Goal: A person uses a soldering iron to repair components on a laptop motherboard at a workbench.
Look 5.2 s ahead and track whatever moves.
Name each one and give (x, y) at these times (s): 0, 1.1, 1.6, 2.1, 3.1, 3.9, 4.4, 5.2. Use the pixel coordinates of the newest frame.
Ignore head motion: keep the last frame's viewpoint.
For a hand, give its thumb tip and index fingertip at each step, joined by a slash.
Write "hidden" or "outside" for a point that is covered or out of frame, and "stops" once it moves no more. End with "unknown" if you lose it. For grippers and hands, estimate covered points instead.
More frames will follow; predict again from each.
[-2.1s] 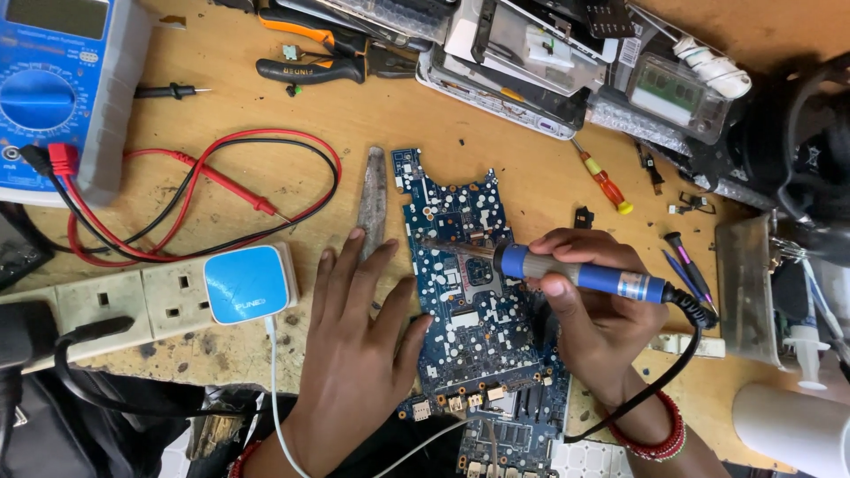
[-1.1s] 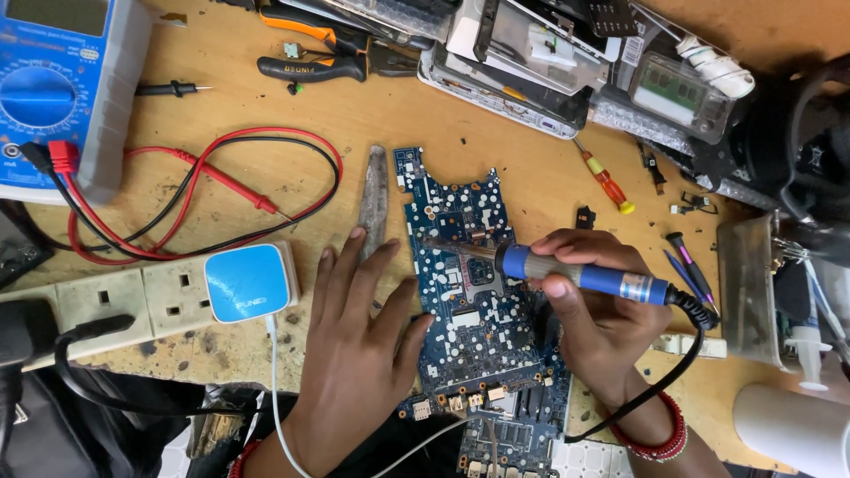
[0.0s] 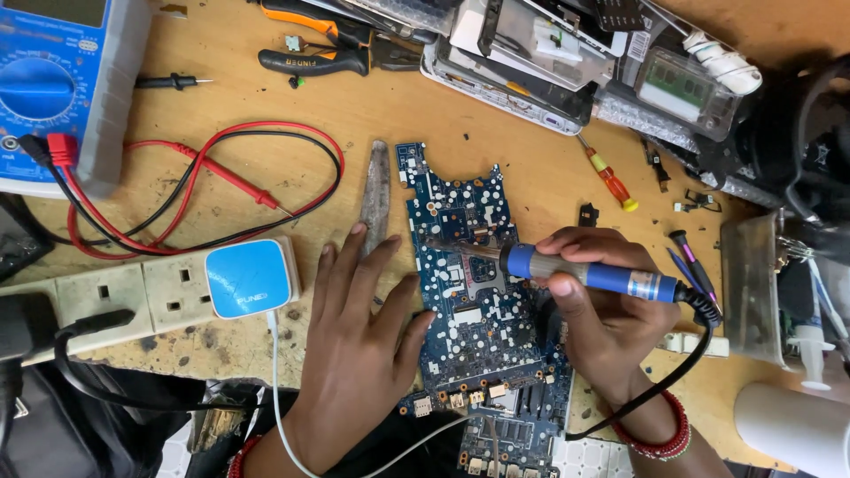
blue and grey soldering iron: (552, 267) (554, 267) (553, 267) (554, 269) (553, 267) (552, 267) (554, 268) (568, 246)
right hand: (558, 278)/(572, 257) (560, 276)/(573, 255) (559, 277)/(576, 256) (559, 278)/(574, 257) (557, 277)/(572, 256) (558, 276)/(571, 255) (561, 275)/(572, 255) (574, 255)/(592, 242)

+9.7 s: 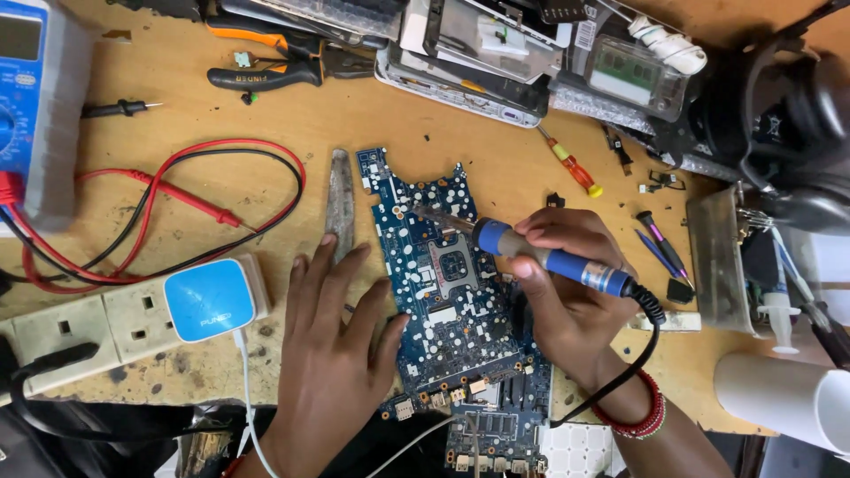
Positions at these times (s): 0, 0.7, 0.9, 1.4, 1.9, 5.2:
blue and grey soldering iron: (518, 247) (521, 247) (525, 248) (524, 277) (537, 277) (556, 310)
left hand: (404, 316)/(391, 290) (409, 315)/(394, 289) (408, 318)/(393, 291) (405, 320)/(395, 296) (407, 343)/(394, 308) unknown
right hand: (518, 259)/(537, 244) (520, 258)/(534, 243) (524, 263)/(541, 245) (512, 300)/(532, 275) (525, 298)/(546, 277) (546, 326)/(563, 306)

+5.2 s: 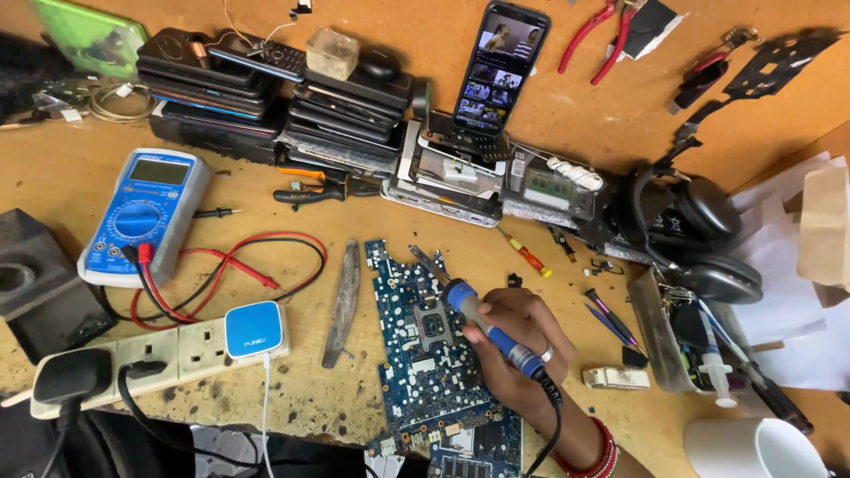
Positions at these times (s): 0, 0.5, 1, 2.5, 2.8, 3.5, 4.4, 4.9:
blue and grey soldering iron: (477, 315) (479, 312) (477, 309) (458, 308) stops
right hand: (472, 326)/(481, 312) (476, 327)/(487, 316) (474, 321)/(484, 310) (451, 318)/(475, 329) (464, 318)/(470, 303) stops

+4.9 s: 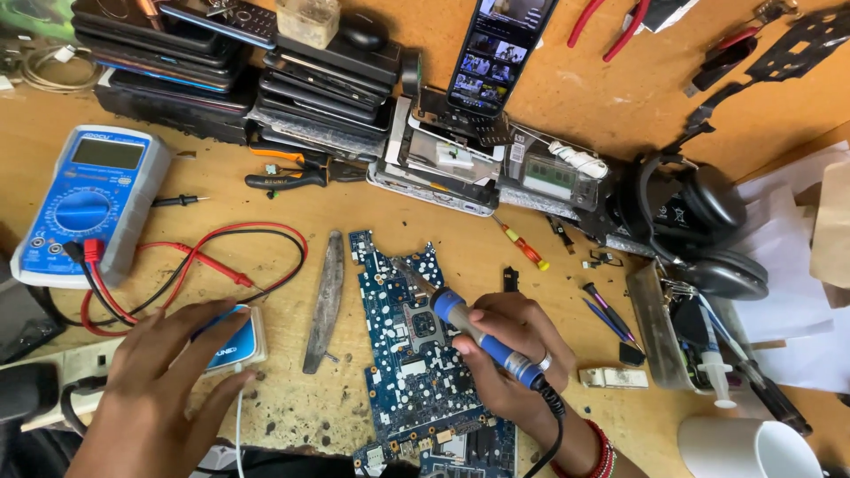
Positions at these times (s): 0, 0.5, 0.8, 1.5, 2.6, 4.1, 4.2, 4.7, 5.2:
flat grey metal blade: (327, 301) (327, 301) (327, 301) (327, 301) (312, 292) stops
left hand: (247, 378)/(243, 316) outside/(196, 460) outside (351, 409)/(347, 398) (355, 401)/(307, 360) (337, 384)/(326, 355) (338, 383)/(327, 361) (323, 385)/(333, 383) (356, 396)/(366, 372)

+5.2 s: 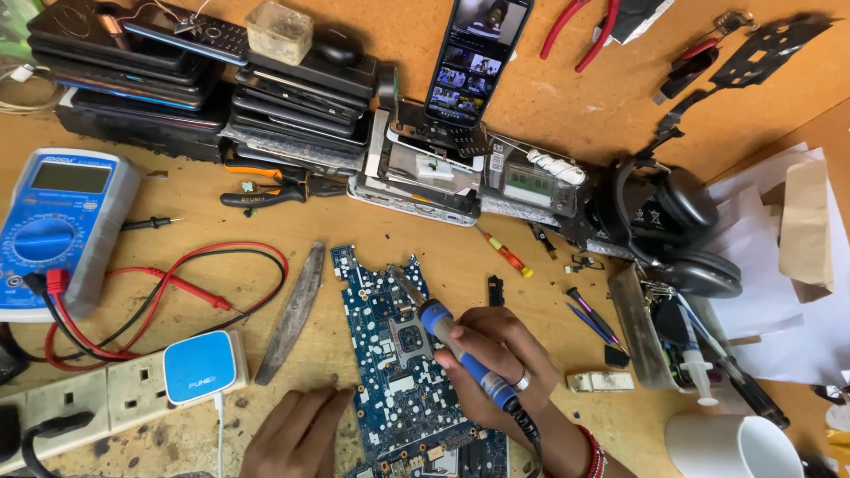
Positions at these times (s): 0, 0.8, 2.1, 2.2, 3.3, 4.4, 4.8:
blue and grey soldering iron: (448, 335) (436, 339) (392, 357) stops
left hand: (344, 415)/(354, 390) (380, 394)/(377, 398) (385, 406)/(378, 393) (389, 406)/(379, 393) (390, 398)/(369, 400) (381, 388)/(378, 381) (380, 388)/(380, 386)
right hand: (438, 354)/(451, 331) (449, 381)/(428, 355) (395, 407)/(387, 388) (398, 405)/(388, 385) (396, 409)/(388, 381) (402, 404)/(390, 391) (402, 413)/(387, 394)

